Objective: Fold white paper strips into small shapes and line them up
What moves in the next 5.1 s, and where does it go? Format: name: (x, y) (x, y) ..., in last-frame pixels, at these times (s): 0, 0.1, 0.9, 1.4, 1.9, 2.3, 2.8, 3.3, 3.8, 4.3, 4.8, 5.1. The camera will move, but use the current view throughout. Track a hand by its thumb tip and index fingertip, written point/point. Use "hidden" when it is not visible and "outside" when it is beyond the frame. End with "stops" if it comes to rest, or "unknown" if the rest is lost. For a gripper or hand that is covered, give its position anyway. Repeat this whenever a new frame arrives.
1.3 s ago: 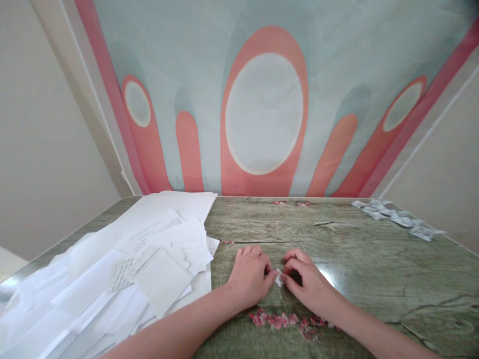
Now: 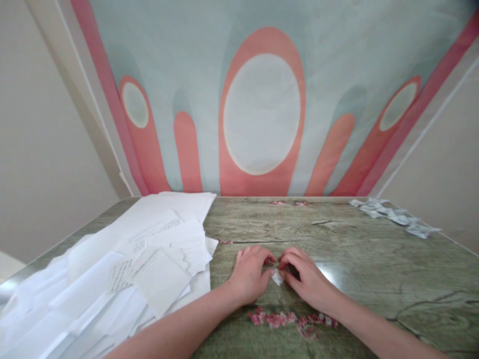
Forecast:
small folded white paper: (277, 276) (277, 276) (276, 278) (277, 278) (277, 277) (277, 277) (279, 276) (279, 272) (280, 274) (281, 279) (285, 283) (284, 279)
left hand: (272, 273)/(275, 265) (272, 273)/(274, 265) (270, 272)/(270, 266) (270, 290)/(272, 278) (272, 288)/(271, 279) (272, 293)/(271, 279) (267, 282)/(276, 281) (276, 283)/(278, 277) (277, 270)/(275, 272) (283, 273)/(277, 263) (282, 276)/(281, 271) (286, 292)/(282, 282)
right hand: (285, 271)/(283, 272) (285, 272)/(281, 271) (286, 278)/(277, 281) (294, 284)/(273, 275) (296, 288)/(281, 277) (297, 287)/(283, 279) (289, 281)/(280, 276) (289, 275)/(282, 275) (287, 278)/(292, 288) (296, 280)/(287, 275) (296, 284)/(287, 284) (294, 279)/(287, 282)

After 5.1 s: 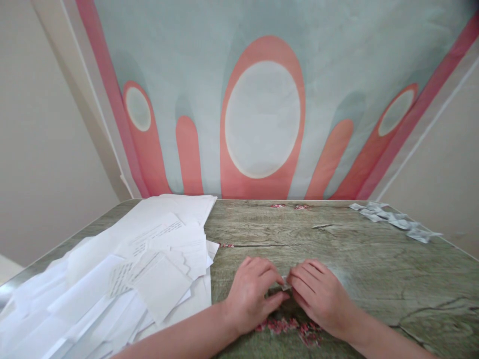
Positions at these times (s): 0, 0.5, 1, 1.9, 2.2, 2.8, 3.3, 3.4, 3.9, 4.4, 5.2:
left hand: (288, 297)/(284, 287) (274, 287)/(275, 290) (280, 292)/(276, 294) (277, 281)/(275, 283) (277, 281)/(275, 283) (278, 281)/(274, 282) (275, 291)/(280, 286) (276, 291)/(279, 287) (275, 291)/(275, 290) (277, 295)/(274, 292) (277, 302)/(275, 295)
right hand: (295, 284)/(288, 287) (289, 290)/(284, 292) (288, 288)/(286, 293) (285, 281)/(288, 288) (285, 278)/(288, 287) (285, 279)/(288, 285) (286, 280)/(288, 283) (286, 280)/(288, 284) (286, 280)/(290, 285) (289, 285)/(283, 287) (288, 295)/(289, 300)

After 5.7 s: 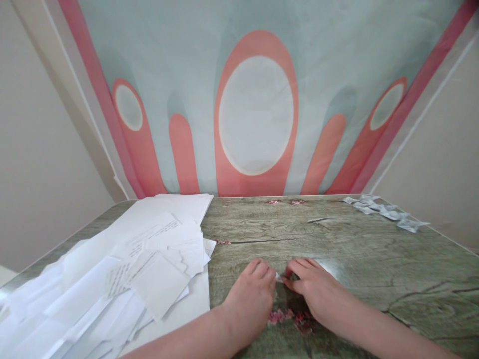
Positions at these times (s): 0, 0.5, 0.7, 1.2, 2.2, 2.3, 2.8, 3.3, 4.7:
small folded white paper: (279, 278) (277, 276) (275, 277) (273, 278) (275, 277) (275, 277) (273, 269) (274, 271) (274, 264)
left hand: (275, 301)/(275, 283) (274, 297)/(274, 283) (270, 294)/(273, 287) (271, 284)/(269, 273) (272, 282)/(271, 278) (272, 281)/(271, 277) (273, 274)/(273, 270) (273, 276)/(271, 276) (268, 266)/(267, 271)
right hand: (290, 286)/(284, 289) (291, 285)/(279, 281) (291, 286)/(278, 280) (283, 279)/(278, 283) (282, 279)/(282, 282) (282, 278)/(281, 278) (279, 271)/(277, 276) (280, 273)/(279, 278) (281, 265)/(279, 271)

